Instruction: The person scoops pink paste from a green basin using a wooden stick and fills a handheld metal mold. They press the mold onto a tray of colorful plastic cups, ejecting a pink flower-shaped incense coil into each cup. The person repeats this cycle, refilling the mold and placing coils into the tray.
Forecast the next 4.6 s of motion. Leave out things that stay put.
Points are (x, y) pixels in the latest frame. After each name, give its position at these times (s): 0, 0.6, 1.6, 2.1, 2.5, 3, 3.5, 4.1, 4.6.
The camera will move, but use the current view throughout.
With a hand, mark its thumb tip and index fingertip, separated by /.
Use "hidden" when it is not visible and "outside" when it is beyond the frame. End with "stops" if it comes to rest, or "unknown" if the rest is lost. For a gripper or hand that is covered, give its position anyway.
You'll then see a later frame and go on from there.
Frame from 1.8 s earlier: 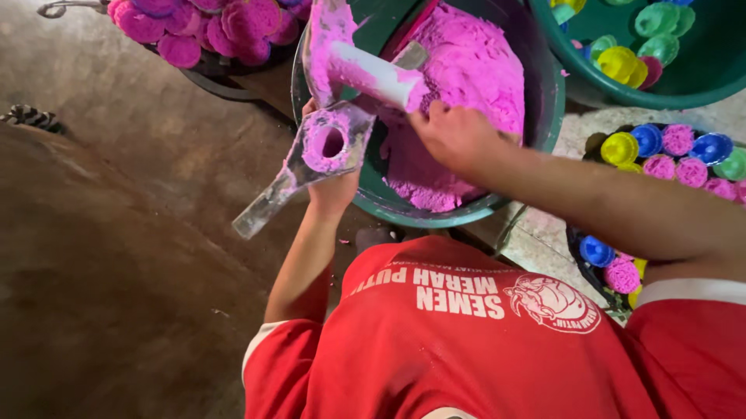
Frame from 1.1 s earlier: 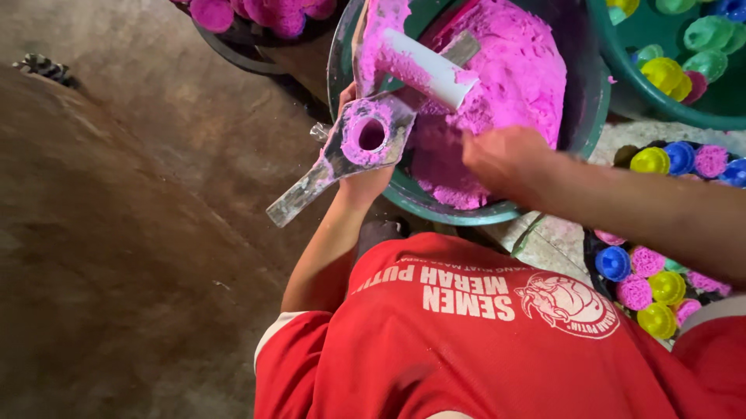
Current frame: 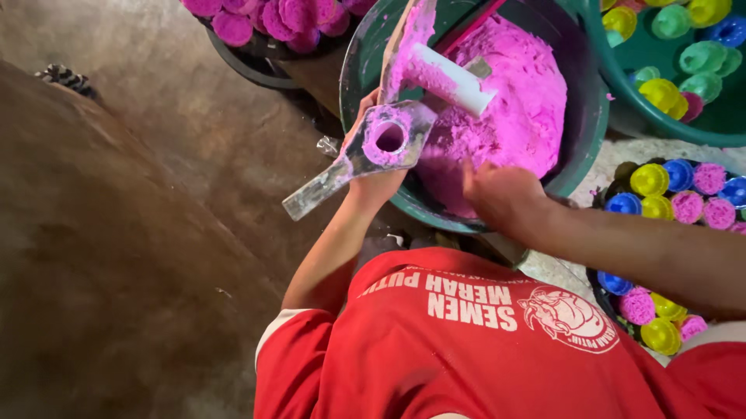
hinged wooden dough press with white plunger: (394, 114) (436, 126) (412, 117) (367, 86) (372, 72) (414, 99) (394, 118) (415, 114) (366, 75)
flat wooden scooping stick: (478, 177) (570, 119) (552, 138) (459, 104) (468, 128) (492, 139) (554, 159) (570, 150) (478, 111)
left hand: (422, 131)/(399, 95) (432, 132)/(419, 84) (414, 144)/(408, 96) (385, 105)/(360, 71) (385, 95)/(369, 65) (389, 101)/(382, 42) (400, 146)/(397, 104) (408, 140)/(397, 82) (394, 95)/(373, 51)
right hand: (482, 187)/(466, 161) (564, 140)/(551, 124) (527, 171)/(500, 137) (492, 143)/(467, 80) (477, 151)/(464, 117) (493, 146)/(480, 138) (541, 170)/(513, 135) (506, 172)/(489, 137) (518, 133)/(485, 81)

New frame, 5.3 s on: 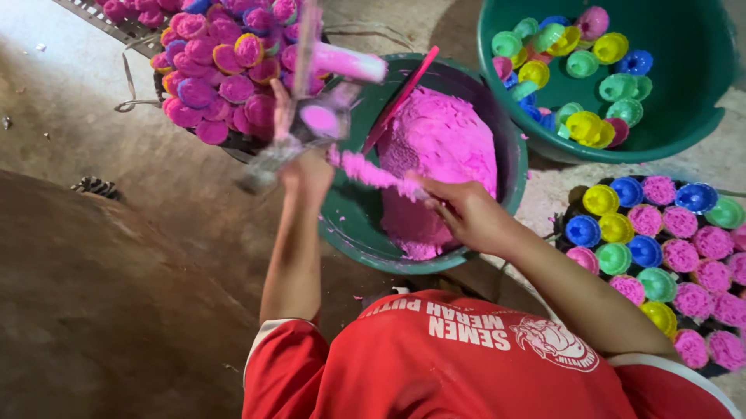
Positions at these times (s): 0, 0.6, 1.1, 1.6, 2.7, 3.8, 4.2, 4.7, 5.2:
hinged wooden dough press with white plunger: (321, 99) (614, 251) (713, 283) outside (716, 277) (744, 256) outside (740, 257) (700, 229)
flat wooden scooping stick: (422, 192) (423, 150) stops
left hand: (339, 123)/(280, 89) (545, 279)/(560, 253) (704, 336)/(719, 317) (701, 221)/outside (653, 181)/(674, 189) (682, 160)/(701, 174) (654, 249)/(665, 218) (681, 156)/(699, 160) (629, 158)/(633, 171)
right hand: (429, 206)/(410, 175) outside outside outside outside/(720, 343) outside outside outside/(745, 310) outside

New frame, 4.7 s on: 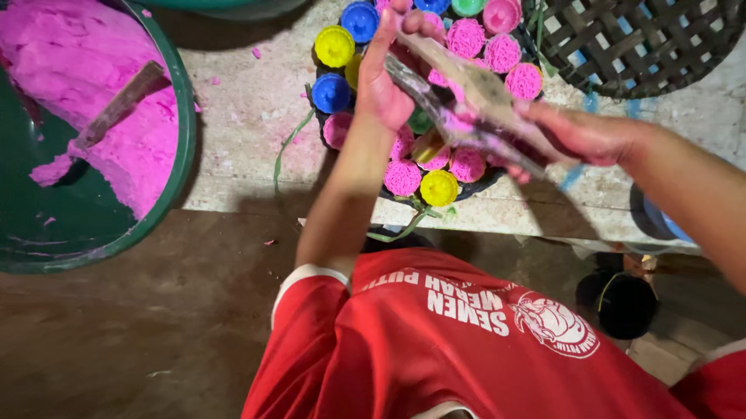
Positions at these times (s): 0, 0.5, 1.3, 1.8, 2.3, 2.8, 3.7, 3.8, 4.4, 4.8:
hinged wooden dough press with white plunger: (478, 107) (446, 86) (446, 78) (459, 70) (463, 60) (524, 39) outside outside outside outside
left hand: (379, 15)/(401, 9) (351, 28)/(365, 42) (354, 2)/(365, 23) outside/(376, 20) (394, 64)/(413, 69) (433, 119)/(441, 59) outside outside outside outside
right hand: (523, 101)/(505, 149) (484, 92)/(514, 126) (479, 84)/(501, 121) (492, 77)/(507, 102) (505, 73)/(504, 104) (565, 84)/(530, 104) outside outside outside (47, 173)/outside

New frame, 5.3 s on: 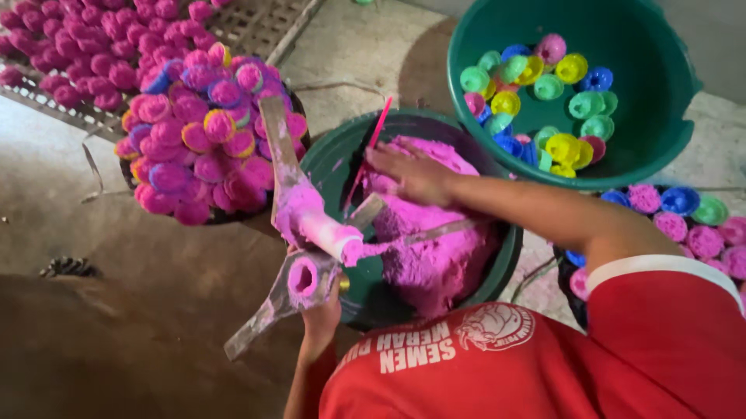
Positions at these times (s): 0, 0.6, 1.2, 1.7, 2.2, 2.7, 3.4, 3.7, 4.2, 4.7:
hinged wooden dough press with white plunger: (310, 247) (317, 240) (311, 222) (305, 221) (301, 216) (344, 233) (331, 197) (274, 178) (270, 180) (268, 196)
flat wooden scooping stick: (422, 236) (422, 236) (430, 225) (442, 228) (445, 272) (462, 241) (324, 227) (391, 236) (400, 260) (383, 250)
left hand: (339, 269)/(323, 250) (342, 265)/(335, 247) (337, 244)/(319, 227) (330, 239)/(300, 214) (327, 231)/(300, 209) (359, 248)/(342, 221) (348, 220)/(324, 196) (300, 205)/(290, 191) (298, 209)/(291, 198) (295, 212)/(268, 192)
right hand: (388, 189)/(370, 152) (397, 172)/(383, 132) (450, 222)/(436, 208) (447, 225)/(433, 215) (464, 273)/(426, 265) (494, 233)/(468, 222) (388, 241)/(328, 206) (421, 250)/(399, 226) (418, 262)/(414, 281) (405, 257)/(398, 259)

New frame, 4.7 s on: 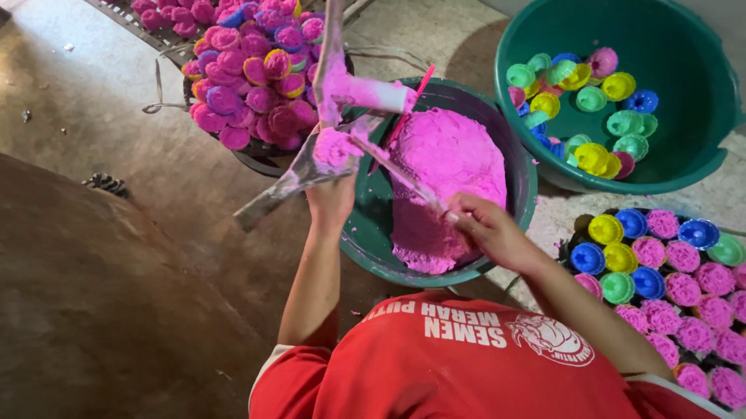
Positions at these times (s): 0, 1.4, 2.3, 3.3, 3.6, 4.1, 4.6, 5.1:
hinged wooden dough press with white plunger: (336, 126) (387, 174) (378, 150) (557, 230) (684, 265) outside outside outside
flat wooden scooping stick: (434, 201) (499, 191) (463, 204) stops
left hand: (357, 147)/(336, 122) (393, 197)/(388, 160) (381, 200)/(383, 176) (538, 275)/(556, 255) (614, 279)/(649, 257) (731, 255)/outside (695, 243)/(705, 251) (680, 232)/(695, 239)
right hand: (452, 213)/(444, 216) (471, 210)/(448, 184) (481, 158)/(455, 146) (588, 258)/(599, 228) outside/(709, 344) outside outside outside

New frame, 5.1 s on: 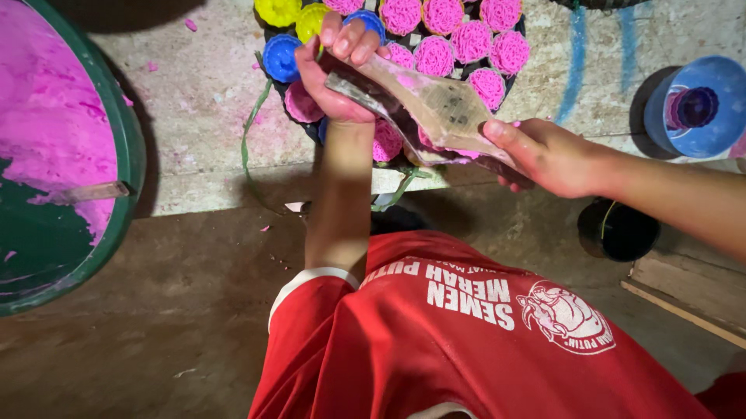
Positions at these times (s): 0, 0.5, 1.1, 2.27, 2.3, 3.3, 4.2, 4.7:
hinged wooden dough press with white plunger: (443, 116) (444, 103) (462, 81) (399, 100) (396, 100) (371, 89) (375, 74) (409, 54)
left hand: (313, 47)/(328, 49) (311, 22)/(332, 27) outside/(341, 4) (221, 31)/(269, 45) (222, 34)/(267, 45) (218, 24)/(256, 50) (218, 1)/(255, 21) (342, 135)/(328, 90)
right hand: (492, 124)/(498, 174) (494, 111)/(490, 156) (513, 91)/(524, 143) (451, 85)/(461, 141) (446, 83)/(464, 142) (418, 92)/(446, 123) (422, 81)/(448, 111) (452, 72)/(454, 100)

